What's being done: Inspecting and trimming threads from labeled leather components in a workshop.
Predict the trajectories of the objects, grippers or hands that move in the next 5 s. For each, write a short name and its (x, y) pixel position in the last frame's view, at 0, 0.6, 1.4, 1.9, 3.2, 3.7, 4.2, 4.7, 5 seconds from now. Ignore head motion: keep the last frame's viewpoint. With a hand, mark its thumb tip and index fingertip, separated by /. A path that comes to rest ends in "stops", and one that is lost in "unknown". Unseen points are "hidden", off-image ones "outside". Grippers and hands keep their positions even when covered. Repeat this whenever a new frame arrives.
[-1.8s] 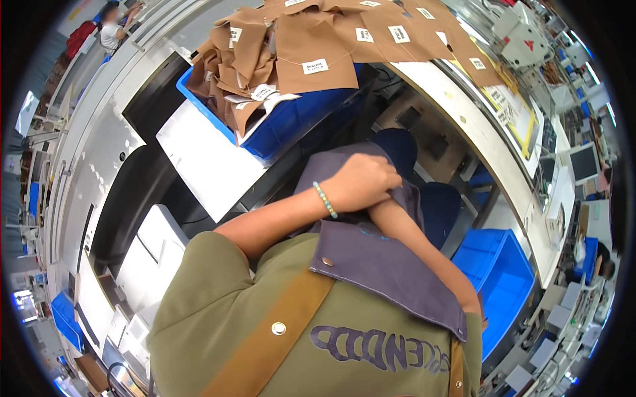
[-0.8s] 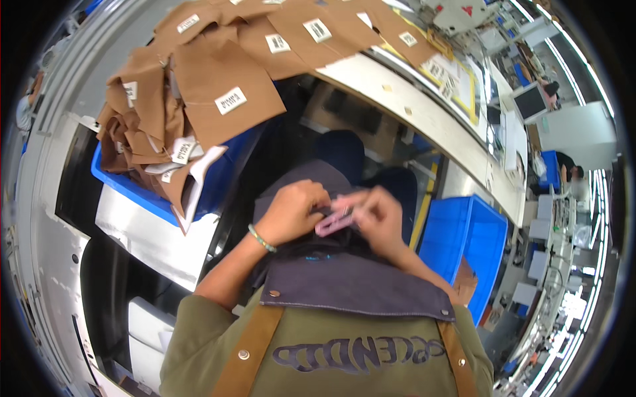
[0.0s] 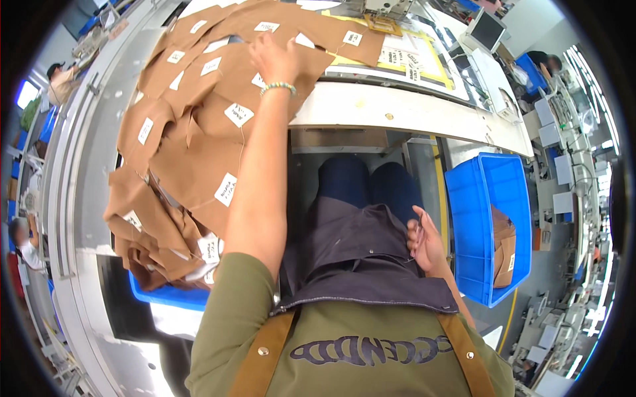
pink thread snips: (418, 234) (412, 180) (377, 173) (373, 211) hidden hidden (337, 170) (321, 198) (313, 213)
stack of brown labeled leather pieces: hidden (309, 93) (364, 201) (339, 226) (301, 241) (297, 229) (300, 209) stops
brown labeled leather piece: hidden hidden (339, 132) (339, 132) (339, 132) (339, 132) (339, 132) (328, 126) (322, 147)
left hand: (291, 39)/(273, 32) (292, 88)/(287, 83) (307, 185)/(309, 174) (306, 229)/(323, 220) (279, 251)/(276, 242) (284, 232)/(285, 224) (284, 213)/(287, 206) (278, 222)/(284, 213) (283, 210)/(291, 202)
right hand: (426, 214)/(414, 209) (407, 182)/(395, 179) (363, 178)/(361, 184) (367, 213)/(365, 216) (342, 188)/(350, 183) (351, 219)/(356, 216) (334, 167)/(330, 156) (302, 166)/(300, 162) (323, 205)/(320, 203)

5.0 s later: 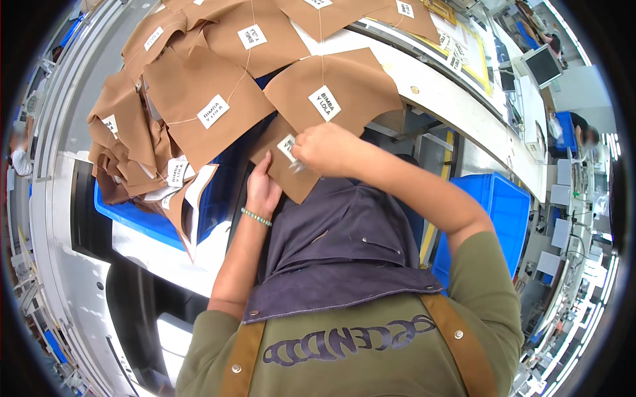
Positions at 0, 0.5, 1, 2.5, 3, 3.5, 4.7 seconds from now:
pink thread snips: (297, 166) hidden hidden (308, 139) hidden hidden hidden
stack of brown labeled leather pieces: (283, 161) (299, 147) (284, 186) (275, 197) (271, 178) (310, 181) (302, 165)
brown labeled leather piece: hidden hidden (316, 63) (316, 63) (334, 119) hidden hidden
left hand: (268, 155)/(280, 149) (257, 165)/(284, 150) (266, 181)/(270, 171) (257, 196)/(260, 185) (248, 173)/(252, 164) (292, 186)/(290, 173) (279, 155)/(287, 152)
right hand: (311, 160)/(308, 156) (288, 209)/(298, 203) (304, 132)/(299, 124) (308, 147)/(316, 139) (318, 172)/(329, 170) (318, 188)/(309, 195) (320, 143)/(333, 129)

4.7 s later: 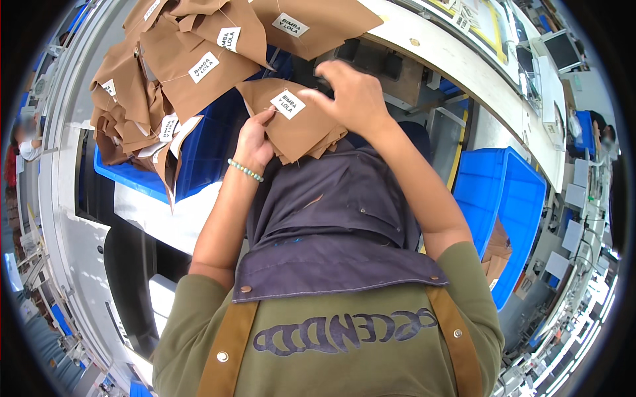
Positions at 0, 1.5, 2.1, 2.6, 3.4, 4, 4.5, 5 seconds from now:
pink thread snips: hidden (311, 93) hidden hidden hidden hidden (304, 105) hidden
stack of brown labeled leather pieces: (296, 119) (268, 157) (280, 148) (293, 144) (271, 154) (302, 120) (263, 160) (258, 144)
brown labeled leather piece: (308, 24) (308, 24) (314, 94) hidden hidden hidden hidden hidden
brown labeled leather piece: hidden hidden hidden (284, 35) (316, 58) hidden hidden hidden
brown labeled leather piece: hidden hidden hidden hidden hidden hidden (287, 45) (308, 81)
left hand: (271, 108)/(281, 106) (245, 161)/(250, 146) (253, 129)/(267, 122) (280, 141)/(285, 132) (248, 146)/(255, 137) (293, 135)/(297, 128) (227, 157)/(234, 143) (242, 115)/(253, 105)
right hand: (309, 91)/(325, 78) (308, 101)/(313, 92) (308, 155)/(321, 150) (321, 103)/(307, 103) (329, 96)/(332, 93) (306, 149)/(304, 149) (305, 112)/(315, 103) (306, 159)/(318, 156)

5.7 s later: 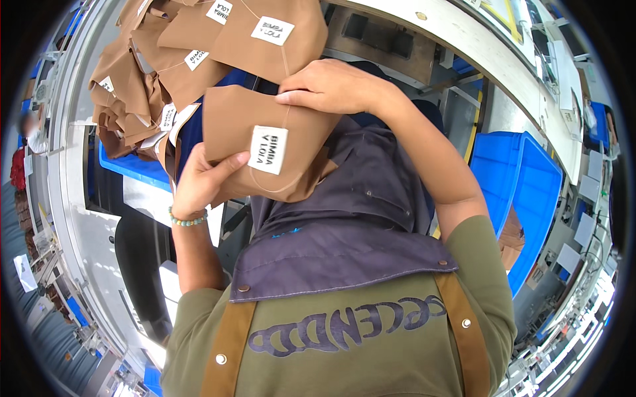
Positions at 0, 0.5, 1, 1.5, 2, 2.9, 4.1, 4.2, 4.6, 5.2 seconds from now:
stack of brown labeled leather pieces: (266, 144) (269, 136) (309, 107) (297, 139) (288, 141) (396, 137) (350, 169) (343, 160) (365, 158) (402, 122)
brown labeled leather piece: (273, 35) (310, 32) hidden hidden hidden hidden hidden hidden hidden hidden
brown labeled leather piece: hidden hidden hidden hidden hidden (333, 86) (333, 86) (336, 87) (368, 83) hidden
left hand: (243, 156)/(251, 143) (255, 133)/(263, 126) (267, 118)/(284, 101) (269, 135)/(277, 127) (254, 135)/(262, 127) (374, 120)/(392, 122) (340, 148)/(343, 126) (325, 141)/(329, 121) (354, 135)/(355, 116) (366, 115)/(384, 110)
right hand: (288, 92)/(290, 90) (321, 69)/(333, 72) (292, 175)/(309, 175) (298, 71)/(285, 89) (336, 74)/(344, 69) (500, 123)/(470, 116) (370, 123)/(372, 140) (390, 117)/(390, 130) (419, 107)/(421, 104) (420, 151)/(421, 156)

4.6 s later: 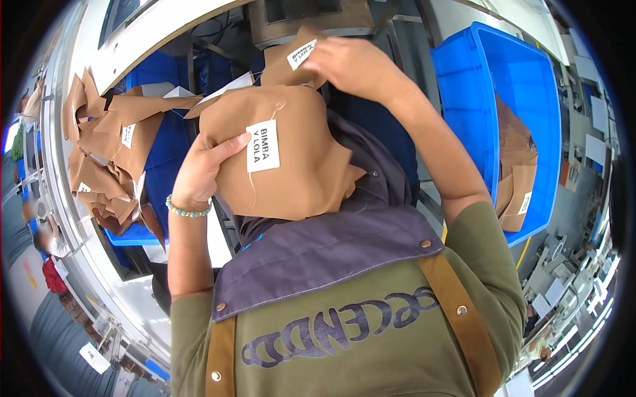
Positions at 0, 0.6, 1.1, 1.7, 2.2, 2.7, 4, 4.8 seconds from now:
stack of brown labeled leather pieces: (276, 151) (296, 97) (351, 159) (304, 138) (293, 135) (291, 107) (303, 109) (315, 154)
brown leather piece with white backing: hidden (220, 84) (252, 87) (294, 48) (319, 37) (292, 99) hidden hidden
brown leather piece with white backing: hidden hidden (238, 73) (238, 73) (238, 73) (238, 73) (238, 73) (252, 88)
left hand: (247, 139)/(249, 118) (257, 111)/(276, 93) (319, 156)/(320, 137) (269, 139)/(271, 125) (253, 137)/(256, 125) (249, 116)/(265, 107) (247, 126)/(260, 120) (261, 163)/(270, 157)
right hand: (312, 66)/(317, 60) (304, 121)/(320, 121) (296, 82)/(288, 94) (334, 67)/(344, 55) (341, 50)/(352, 43) (306, 191)/(310, 177) (279, 167)/(263, 141) (286, 100)/(298, 99)

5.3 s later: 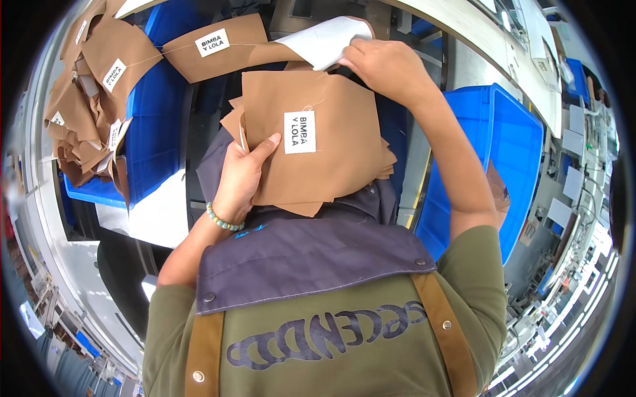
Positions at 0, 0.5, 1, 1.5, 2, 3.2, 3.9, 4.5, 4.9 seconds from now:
stack of brown labeled leather pieces: (310, 139) (292, 136) (264, 116) (513, 161) (474, 206) stops
brown leather piece with white backing: (320, 44) (258, 33) hidden hidden hidden hidden hidden hidden hidden
brown leather piece with white backing: hidden hidden hidden hidden (513, 160) (484, 153) (496, 139) (484, 133) (488, 143)
left hand: (276, 136)/(283, 132) (259, 139)/(262, 129) (243, 113)/(240, 92) (543, 167)/(541, 159) (385, 105)/(391, 96) (296, 145)/(303, 141) (252, 134)/(250, 115) (166, 137)/(168, 122) (215, 141)/(217, 131)
right hand: (346, 64)/(359, 60) (337, 31)/(348, 35) (349, 63)/(341, 66) (348, 94)/(351, 76) (341, 91)/(336, 86) (491, 135)/(489, 131) (514, 142)/(513, 142) (488, 140)/(492, 142) (491, 147)/(496, 148)

